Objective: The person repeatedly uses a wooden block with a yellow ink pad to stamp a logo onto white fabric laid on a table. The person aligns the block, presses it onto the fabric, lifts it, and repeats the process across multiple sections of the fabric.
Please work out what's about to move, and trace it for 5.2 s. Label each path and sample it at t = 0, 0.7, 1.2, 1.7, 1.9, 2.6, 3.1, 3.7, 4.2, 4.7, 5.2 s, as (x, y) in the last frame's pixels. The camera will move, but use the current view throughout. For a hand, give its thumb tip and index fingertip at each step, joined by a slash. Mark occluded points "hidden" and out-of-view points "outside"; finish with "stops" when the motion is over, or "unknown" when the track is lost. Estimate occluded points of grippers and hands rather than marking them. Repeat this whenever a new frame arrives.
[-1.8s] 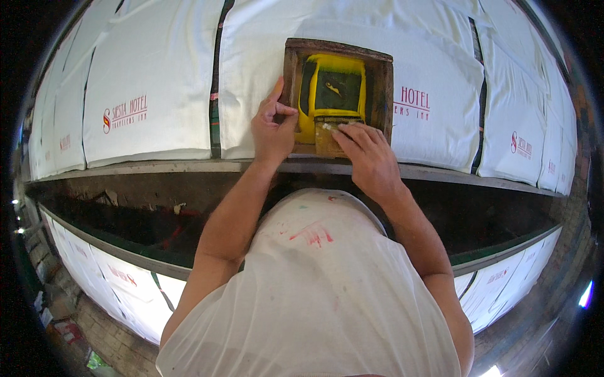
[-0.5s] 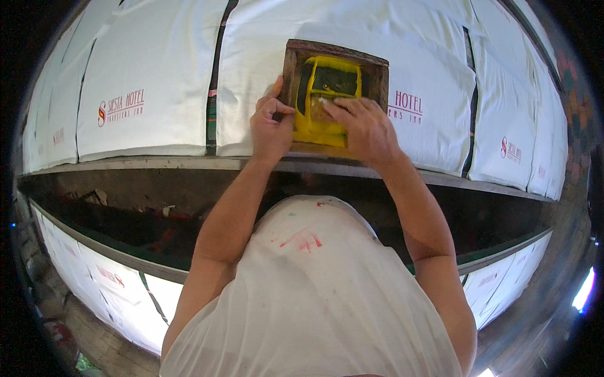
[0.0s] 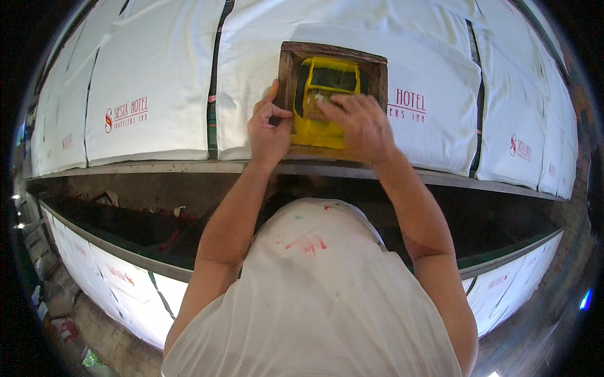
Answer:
wooden screen printing frame with yellow ink: (332, 100) (327, 102) (271, 92) (234, 140) (255, 144) (385, 138) (433, 126) (501, 142) stops
ink-stained wooden squeegee: (329, 105) (325, 142) (272, 149) (245, 193) (268, 198) (385, 189) (426, 171) (496, 168) (497, 168) (499, 169) (508, 169)
left hand: (287, 115)/(287, 119) (278, 113)/(280, 102) (221, 128)/(214, 125) (200, 184)/(195, 189) (218, 189)/(213, 192) (320, 177)/(313, 160) (377, 147)/(380, 134) (478, 147)/(481, 141) (481, 148)/(480, 128) (482, 149)/(487, 126) (489, 144)/(490, 126)
right hand: (340, 119)/(323, 101) (364, 149)/(378, 120) (336, 174)/(333, 140) (317, 200)/(299, 172) (347, 202)/(330, 176) (442, 193)/(437, 169) (466, 194)/(465, 168) (514, 181)/(515, 167) (513, 180)/(513, 167) (514, 180)/(517, 168) (511, 182)/(511, 172)

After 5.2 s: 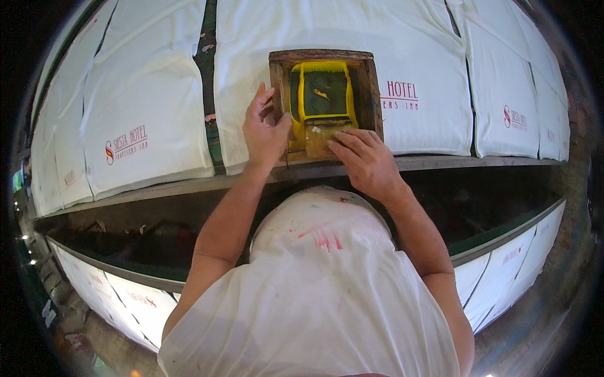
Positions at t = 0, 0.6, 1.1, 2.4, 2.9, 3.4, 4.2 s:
wooden screen printing frame with yellow ink: (325, 105) (323, 105) (324, 103) (319, 103) (324, 100) (323, 105) (423, 125)
ink-stained wooden squeegee: (329, 139) (336, 145) (332, 115) (325, 110) (329, 134) (332, 145) (432, 160)
left hand: (285, 114)/(272, 90) (282, 122)/(265, 86) (281, 121)/(277, 98) (276, 119)/(261, 87) (282, 120)/(266, 86) (277, 117)/(278, 110) (384, 139)/(383, 131)
right hand: (345, 158)/(332, 141) (356, 163)/(336, 141) (352, 127)/(333, 110) (346, 109)/(323, 98) (343, 148)/(326, 132) (377, 145)/(383, 117) (468, 164)/(462, 144)

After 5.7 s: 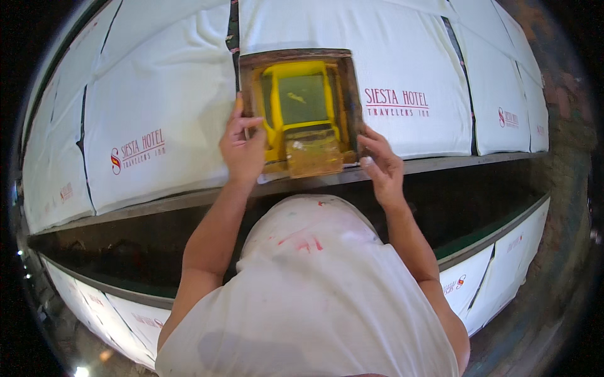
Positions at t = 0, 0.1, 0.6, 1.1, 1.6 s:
wooden screen printing frame with yellow ink: (301, 111) (335, 110) (351, 111) (349, 111) (346, 109)
ink-stained wooden squeegee: (313, 153) (346, 149) (364, 147) stops
left hand: (256, 130)/(257, 121) (294, 126)/(297, 118) (310, 124)/(311, 118) (306, 126)/(306, 124) (311, 123)/(299, 103)
right hand: (357, 160)/(355, 137) (388, 157)/(386, 135) (401, 157)/(397, 137) (397, 153)/(397, 135) (387, 158)/(388, 139)

